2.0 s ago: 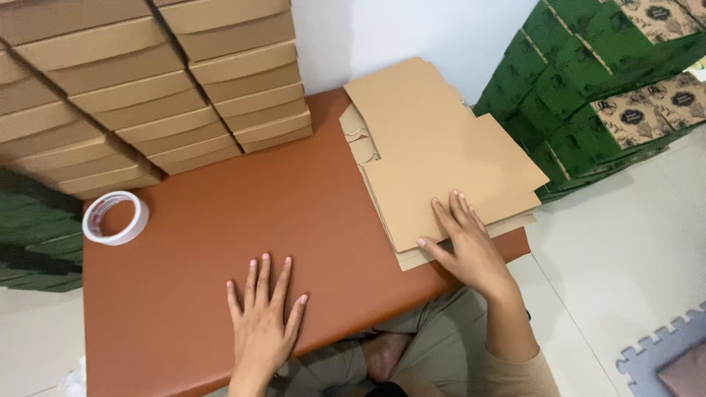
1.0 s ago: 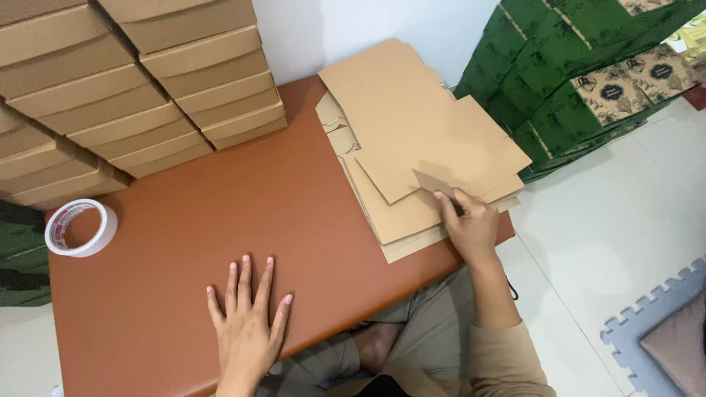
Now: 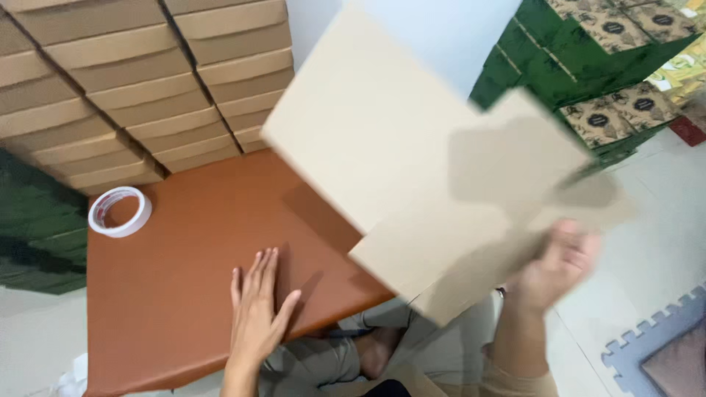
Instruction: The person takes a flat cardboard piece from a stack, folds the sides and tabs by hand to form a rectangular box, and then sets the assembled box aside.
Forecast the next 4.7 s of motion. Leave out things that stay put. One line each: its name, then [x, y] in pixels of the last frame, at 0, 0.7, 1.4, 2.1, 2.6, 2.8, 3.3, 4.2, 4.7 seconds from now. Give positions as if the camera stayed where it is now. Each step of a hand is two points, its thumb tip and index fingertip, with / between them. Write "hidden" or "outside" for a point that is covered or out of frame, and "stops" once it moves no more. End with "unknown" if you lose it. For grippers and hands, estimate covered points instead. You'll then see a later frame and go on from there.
flat brown cardboard box blank: [425, 176] [294, 251] [287, 238] [278, 229] [282, 228] [278, 227] [271, 240] [274, 280] [277, 269]
left hand: [292, 294]/[273, 253] [237, 272]/[216, 232] [254, 347]/[268, 316] [253, 300]/[237, 280] [248, 297]/[235, 279] [246, 296]/[236, 280] [235, 299]/[237, 291] [232, 347]/[236, 343] [235, 307]/[219, 313]
right hand: [568, 226]/[562, 235] [354, 331]/[369, 269] [353, 293]/[333, 288] [280, 335]/[264, 304] [352, 304]/[337, 279] [371, 282]/[359, 260] [262, 349]/[250, 323] [348, 295]/[346, 285] [328, 255]/[307, 239]

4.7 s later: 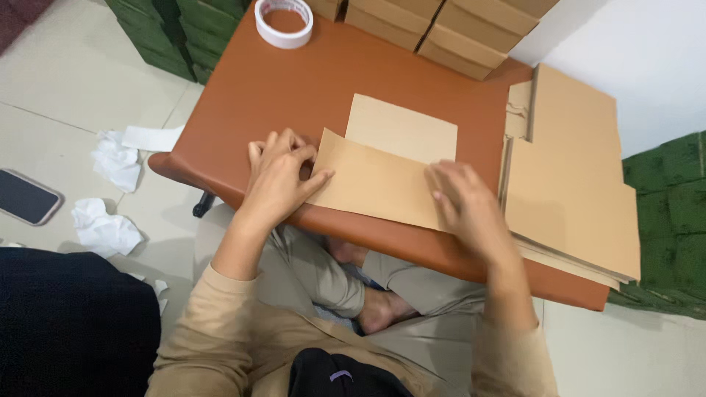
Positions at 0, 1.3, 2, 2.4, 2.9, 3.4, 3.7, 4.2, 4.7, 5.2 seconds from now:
flat brown cardboard box blank: [386, 174] [395, 169] [361, 172] [344, 177] [345, 177] [373, 154] [400, 149] [403, 133] [399, 133] [397, 131]
left hand: [327, 178]/[311, 172] [331, 171]/[307, 172] [236, 146]/[202, 142] [388, 318]/[297, 226] [244, 213]/[223, 160] [287, 77]/[277, 55] [317, 127]/[302, 83] [354, 209]/[349, 211] [341, 204]/[336, 195] [313, 184]/[332, 179]
right hand: [436, 198]/[430, 169] [455, 261]/[462, 227] [440, 132]/[454, 97] [417, 149]/[435, 130] [457, 175]/[440, 141] [427, 275]/[418, 240] [407, 253]/[400, 238] [408, 223]/[403, 221] [427, 235]/[409, 223] [343, 254]/[344, 212]

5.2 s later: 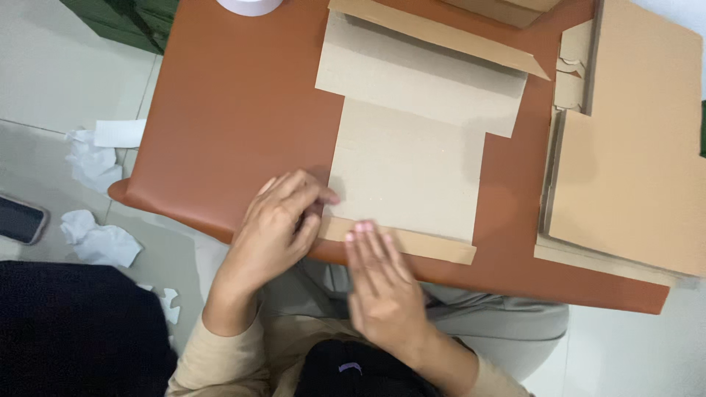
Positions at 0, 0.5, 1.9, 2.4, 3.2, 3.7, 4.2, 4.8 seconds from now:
flat brown cardboard box blank: [413, 130] [419, 136] [404, 170] [394, 169] [383, 161] [374, 153] [376, 196] [397, 214]
left hand: [309, 211]/[332, 203] [335, 279]/[369, 214] [337, 201]/[316, 214] [348, 198]/[349, 161] [317, 172]/[337, 150] [316, 169]/[310, 117] [332, 294]/[357, 210] [319, 225]/[351, 225]
right hand: [354, 286]/[350, 241] [376, 280]/[391, 229] [462, 160]/[457, 158] [404, 225]/[400, 176] [436, 266]/[452, 223] [335, 230]/[323, 213] [462, 284]/[454, 277] [434, 317]/[449, 250]

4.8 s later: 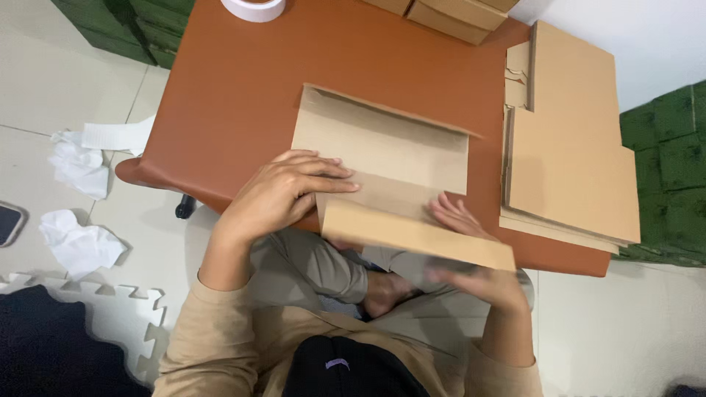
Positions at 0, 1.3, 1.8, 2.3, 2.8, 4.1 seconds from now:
flat brown cardboard box blank: [388, 182] [410, 142] [413, 142] [393, 153] [389, 135] [384, 142]
left hand: [321, 192]/[350, 191] [386, 199]/[409, 173] [309, 170]/[310, 156] [298, 209]/[302, 181] [331, 188]/[320, 151] [312, 175]/[332, 162]
right hand: [423, 274]/[432, 213] [560, 125]/[585, 82] [438, 225]/[437, 205] [368, 238]/[367, 196] [373, 179]/[379, 147] [412, 211]/[398, 198]

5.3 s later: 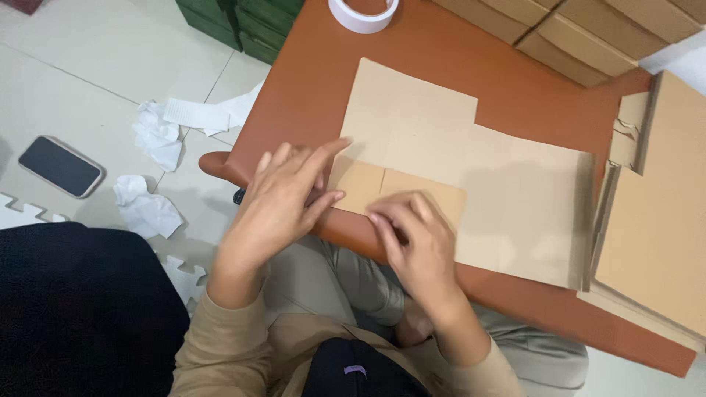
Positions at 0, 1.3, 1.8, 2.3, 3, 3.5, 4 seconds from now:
flat brown cardboard box blank: [455, 176] [485, 195] [490, 199] [473, 193] [474, 199] [471, 195] [455, 190]
left hand: [343, 192]/[345, 149] [433, 217]/[426, 193] [414, 232]/[411, 238] [414, 264]/[452, 238] [457, 277]/[464, 251] [439, 267]/[446, 250] [472, 293]/[468, 274]
right hand: [370, 212]/[370, 208] [494, 290]/[507, 264] [501, 268]/[489, 259] [485, 259]/[496, 242] [497, 268]/[496, 265] [515, 318]/[527, 291] [526, 318]/[526, 309]

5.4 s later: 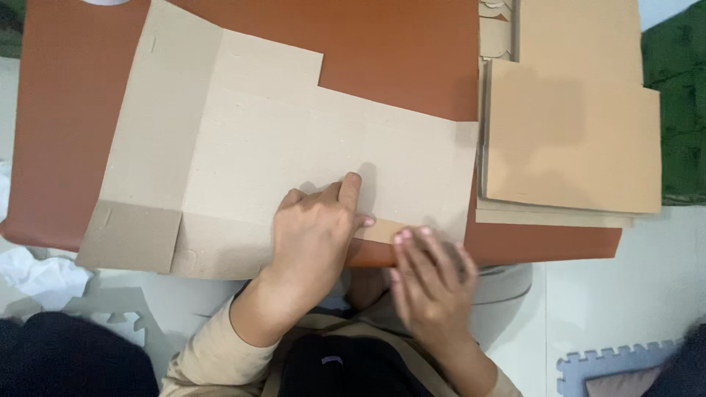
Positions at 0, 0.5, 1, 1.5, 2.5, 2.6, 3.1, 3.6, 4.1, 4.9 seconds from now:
flat brown cardboard box blank: [292, 160] [296, 162] [255, 161] [210, 162] [222, 147] [220, 149] [231, 201] [191, 349] [352, 144] [315, 159]
left hand: [373, 214]/[347, 194] [362, 210]/[348, 196] [321, 233]/[315, 223] [338, 234]/[335, 203] [378, 253]/[373, 235] [379, 254]/[372, 235] [303, 368]/[331, 331] outside [69, 189]/outside [306, 239]/[341, 227]
right hand: [390, 268]/[396, 241] [357, 281]/[365, 235] [422, 247]/[409, 236] [396, 251]/[396, 245] [405, 249]/[378, 231] [415, 249]/[391, 232] [446, 232]/[489, 185] [342, 247]/[336, 213] [450, 237]/[430, 219] [441, 231]/[445, 216]

